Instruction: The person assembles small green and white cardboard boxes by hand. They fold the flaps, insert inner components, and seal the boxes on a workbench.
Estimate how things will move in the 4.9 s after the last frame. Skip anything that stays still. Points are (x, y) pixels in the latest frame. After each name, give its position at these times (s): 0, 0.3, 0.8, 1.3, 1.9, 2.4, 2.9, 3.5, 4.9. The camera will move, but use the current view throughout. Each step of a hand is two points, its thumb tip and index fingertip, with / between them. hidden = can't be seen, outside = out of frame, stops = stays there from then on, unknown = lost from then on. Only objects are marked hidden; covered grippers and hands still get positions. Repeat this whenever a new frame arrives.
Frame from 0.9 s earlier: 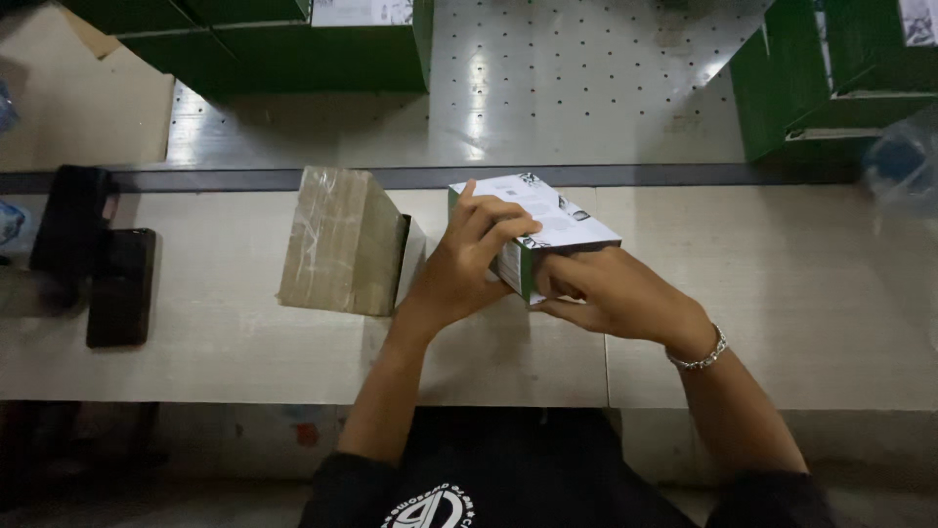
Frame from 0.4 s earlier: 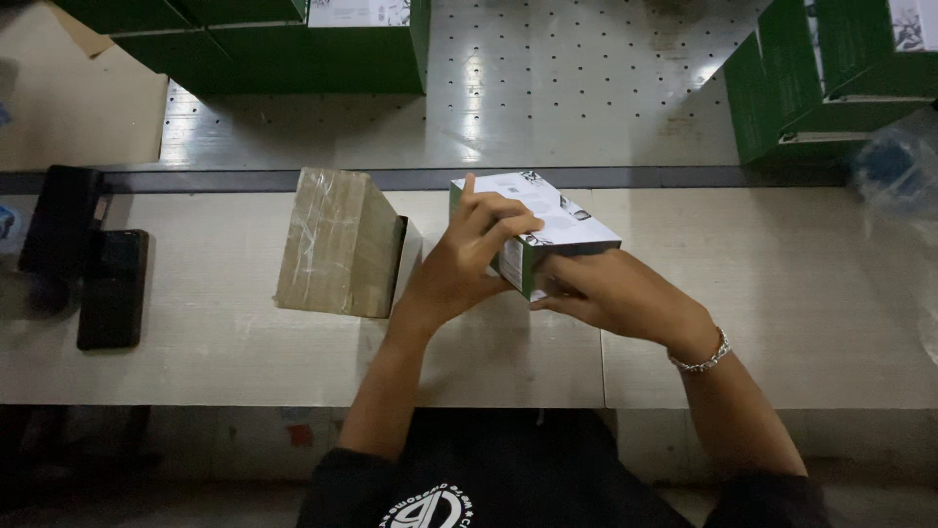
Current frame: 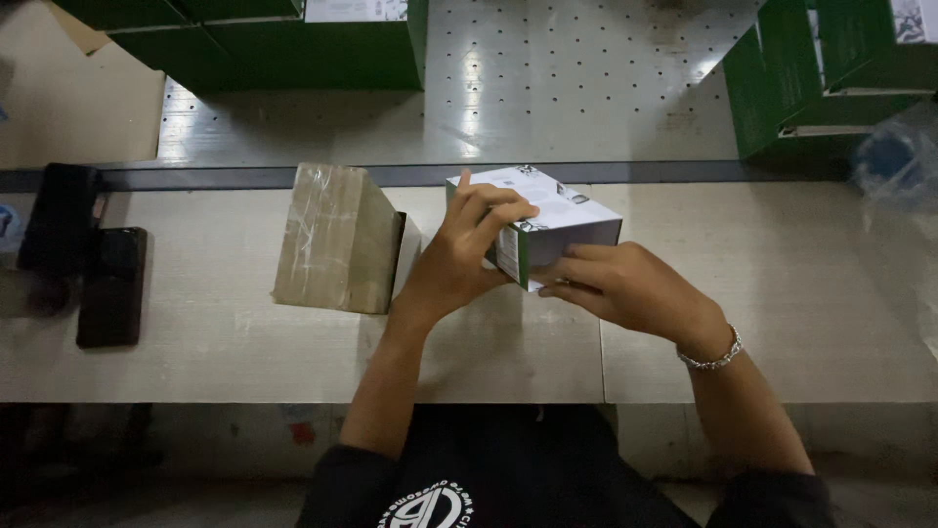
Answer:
green and white cookie box: (533, 224) (531, 228) (532, 244) (554, 242) (541, 218) (567, 252) (569, 185) (700, 231) (603, 85)
taped brown cardboard block: (339, 241) (339, 241) (339, 241) (339, 241) (339, 241) (339, 241) (345, 240) (527, 229) (527, 229)
left hand: (539, 284)/(535, 221) (537, 296)/(541, 214) (538, 321)/(552, 194) (547, 304)/(533, 182) (524, 278)/(487, 173) (540, 321)/(557, 314) (429, 294)/(352, 274) (493, 299)/(414, 215) (431, 130)/(440, 69)
right hand: (555, 300)/(544, 284) (562, 291)/(554, 282) (566, 301)/(554, 293) (584, 294)/(557, 251) (713, 416)/(700, 442) (674, 286)/(608, 228) (595, 253)/(607, 213) (653, 282)/(742, 276) (687, 105)/(627, 74)

